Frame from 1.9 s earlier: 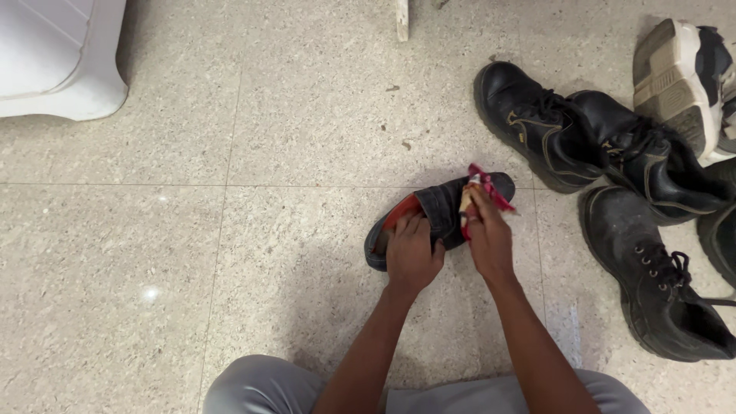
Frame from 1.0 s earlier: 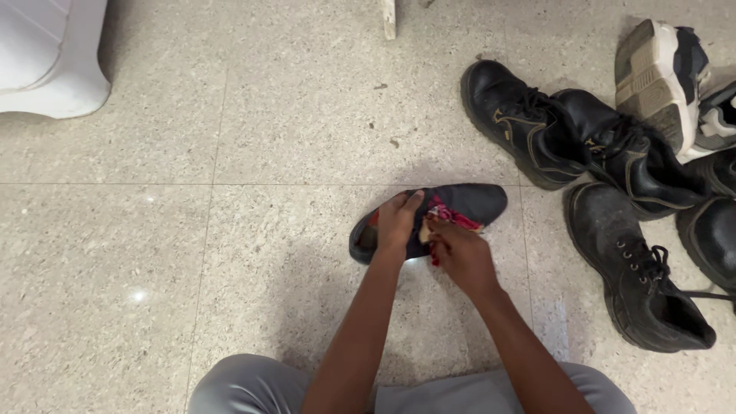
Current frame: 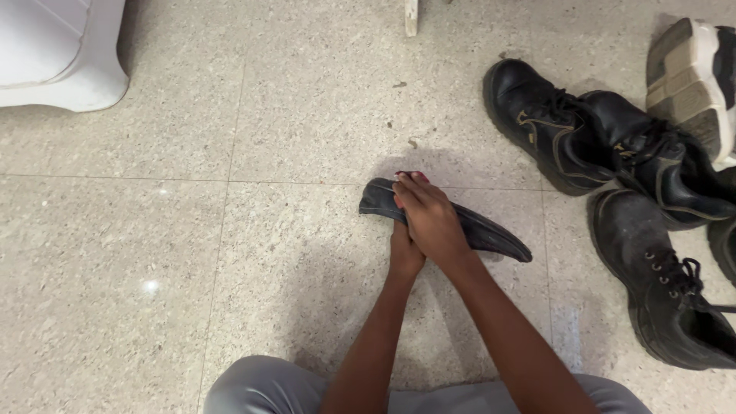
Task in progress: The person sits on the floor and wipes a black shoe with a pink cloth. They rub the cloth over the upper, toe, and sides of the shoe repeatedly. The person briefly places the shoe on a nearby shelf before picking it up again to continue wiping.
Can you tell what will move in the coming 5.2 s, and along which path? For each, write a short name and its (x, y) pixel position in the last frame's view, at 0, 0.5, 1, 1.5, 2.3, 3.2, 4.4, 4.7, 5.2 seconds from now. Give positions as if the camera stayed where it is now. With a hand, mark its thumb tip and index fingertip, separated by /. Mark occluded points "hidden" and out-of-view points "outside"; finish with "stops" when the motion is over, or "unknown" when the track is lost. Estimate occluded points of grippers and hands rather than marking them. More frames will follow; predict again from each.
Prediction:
black loafer with red lining: (446, 221) (424, 219) (425, 239) (453, 209) (445, 204) (444, 197) (443, 202) (443, 204) (434, 200)
pink patterned cloth: (412, 181) (448, 212) (388, 170) (490, 219) (480, 181) (450, 217) (438, 246) (430, 271) (457, 255)
left hand: (425, 218)/(411, 195) (426, 225)/(411, 199) (427, 227)/(408, 192) (448, 206)/(432, 205) (440, 209)/(427, 224) (428, 204)/(423, 221) (430, 210)/(424, 227) (432, 213)/(421, 230) (443, 275)/(431, 270)
right hand: (406, 202)/(397, 183) (448, 239)/(438, 219) (394, 187)/(382, 174) (492, 255)/(482, 226) (470, 209)/(470, 186) (440, 255)/(438, 226) (437, 244)/(440, 239) (431, 269)/(431, 258) (464, 254)/(463, 238)

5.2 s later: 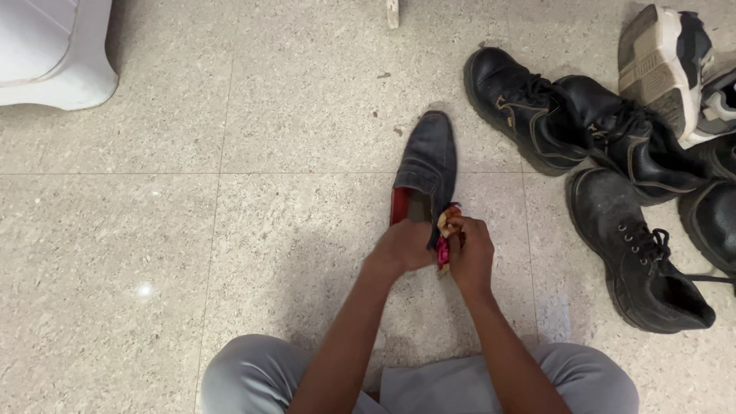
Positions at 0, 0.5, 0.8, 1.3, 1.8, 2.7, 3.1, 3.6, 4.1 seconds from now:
black loafer with red lining: (423, 184) (418, 186) (403, 179) (406, 175) (407, 171) (413, 173) (420, 184) stops
pink patterned cloth: (447, 235) (437, 258) (451, 237) (457, 226) (401, 199) (406, 209) (409, 213) (502, 210) (456, 265)
left hand: (434, 255)/(423, 251) (419, 256)/(424, 247) (436, 263)/(431, 234) (436, 245)/(431, 229) (379, 197)/(386, 169) (385, 197)/(394, 174) (387, 198)/(394, 174) (452, 256)/(435, 237) (437, 252)/(447, 227)
right hand: (454, 234)/(452, 218) (445, 247)/(445, 244) (456, 232)/(458, 219) (462, 235)/(463, 219) (399, 222)/(397, 211) (400, 204)/(402, 198) (419, 225)/(414, 214) (501, 226)/(512, 206) (459, 260)/(464, 250)

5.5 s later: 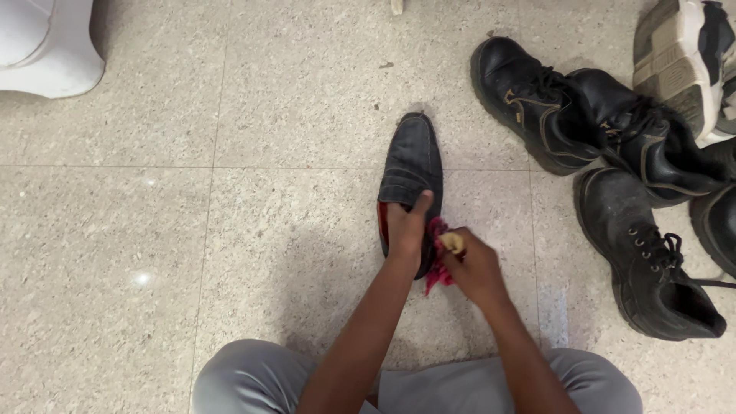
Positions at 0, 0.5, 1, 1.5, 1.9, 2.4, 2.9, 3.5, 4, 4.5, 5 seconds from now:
black loafer with red lining: (409, 190) (449, 244) (453, 220) (457, 221) (454, 216) (428, 208) (420, 212) stops
pink patterned cloth: (444, 253) (519, 203) (489, 197) (410, 202) (505, 198) (462, 193) (448, 200) (457, 210) (457, 211) (437, 218) (434, 250)
left hand: (429, 193)/(415, 182) (460, 222)/(438, 240) (466, 234)/(458, 217) (453, 246)/(448, 221) (458, 224)/(451, 211) (430, 197)/(426, 209) (418, 202)/(414, 209) (418, 206)/(416, 223) (420, 206)/(420, 222) (411, 198)/(405, 225) (421, 209)/(428, 212)
right hand: (445, 253)/(446, 240) (522, 206)/(527, 189) (489, 215)/(482, 191) (410, 229)/(389, 202) (491, 237)/(491, 201) (456, 235)/(450, 202) (438, 235)/(438, 207) (439, 243)/(445, 217) (438, 241)/(445, 221) (434, 219)/(434, 207) (436, 239)/(438, 231)

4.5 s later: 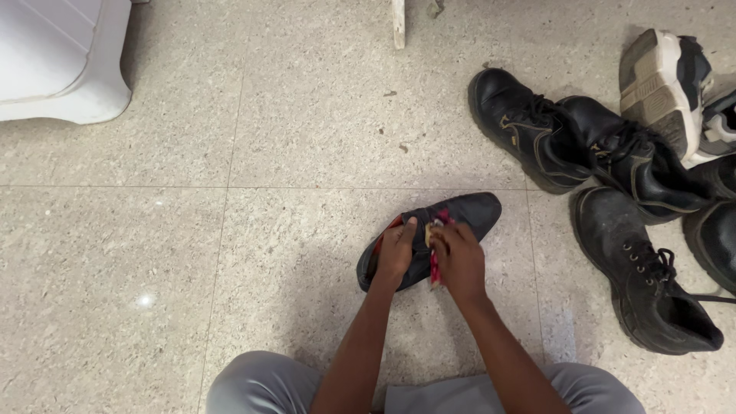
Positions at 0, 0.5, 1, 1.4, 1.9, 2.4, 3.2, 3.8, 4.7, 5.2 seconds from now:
pink patterned cloth: (437, 239) (435, 270) (438, 237) (436, 242) (436, 241) (440, 229) (445, 208) (456, 215) (460, 233) (430, 254)
left hand: (412, 221)/(406, 246) (421, 231)/(428, 233) (425, 232)/(429, 228) (417, 223)/(423, 232) (417, 224)/(424, 228) (416, 224)/(423, 229) (412, 220)/(408, 245) (411, 222)/(409, 246) (410, 221)/(408, 244) (416, 228)/(404, 239)
right hand: (434, 240)/(434, 228) (436, 259)/(438, 251) (435, 236)/(436, 229) (433, 244)/(436, 234) (434, 244)/(434, 233) (434, 251)/(430, 235) (447, 232)/(433, 214) (458, 245)/(444, 221) (447, 256)/(451, 228) (431, 278)/(429, 251)

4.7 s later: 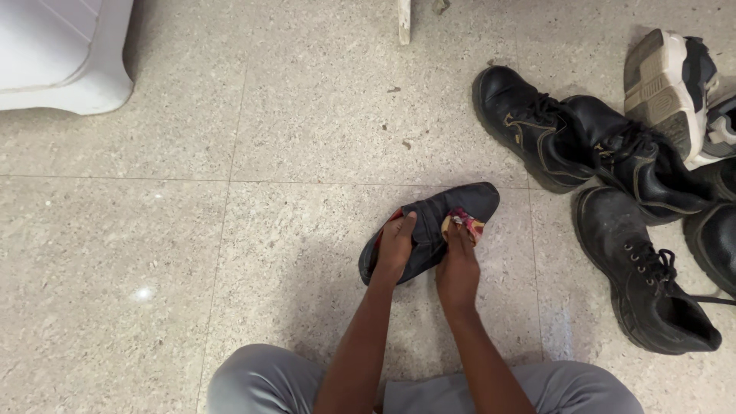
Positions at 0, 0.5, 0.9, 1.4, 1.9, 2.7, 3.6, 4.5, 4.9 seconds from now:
black loafer with red lining: (428, 230) (428, 227) (428, 231) (426, 221) (429, 227) (435, 230) (441, 236) (445, 234) (451, 228)
pink patterned cloth: (462, 227) (433, 248) (401, 242) (403, 237) (468, 244) (487, 196) (494, 200) (525, 229) (525, 229)
left hand: (412, 214)/(410, 238) (419, 221)/(407, 232) (387, 228)/(386, 225) (383, 230)/(383, 229) (408, 222)/(395, 227) (432, 229)/(430, 232) (435, 242)/(436, 236) (439, 223)/(416, 209) (443, 223)/(419, 204)
right hand: (450, 249)/(453, 221) (433, 272)/(431, 244) (393, 268)/(387, 253) (397, 262)/(392, 254) (481, 246)/(474, 233) (467, 221)/(472, 197) (470, 227)/(475, 205) (449, 252)/(479, 236) (452, 239)/(478, 213)

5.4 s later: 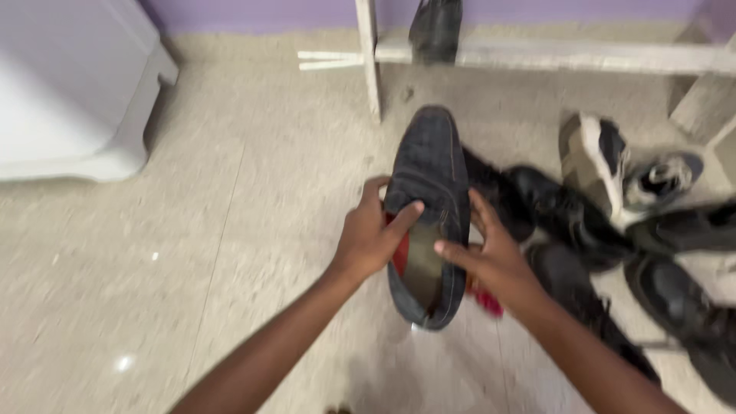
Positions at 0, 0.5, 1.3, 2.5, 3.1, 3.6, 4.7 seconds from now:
black loafer with red lining: (428, 215) (429, 231) (438, 235) (483, 94) (488, 88) (482, 56) hidden
black loafer with red lining: hidden outside outside (411, 80) (411, 79) (426, 62) (441, 92)
left hand: (420, 204)/(389, 180) (402, 262)/(384, 204) (411, 271)/(396, 220) (424, 155)/(411, 138) (428, 153)/(413, 142) (436, 156)/(424, 151) (428, 197)/(424, 172)
right hand: (441, 238)/(474, 192) (444, 255)/(472, 211) (448, 293)/(482, 252) (516, 106)/(514, 93) (495, 119)/(519, 94) (452, 148)/(467, 127) (449, 191)/(465, 159)

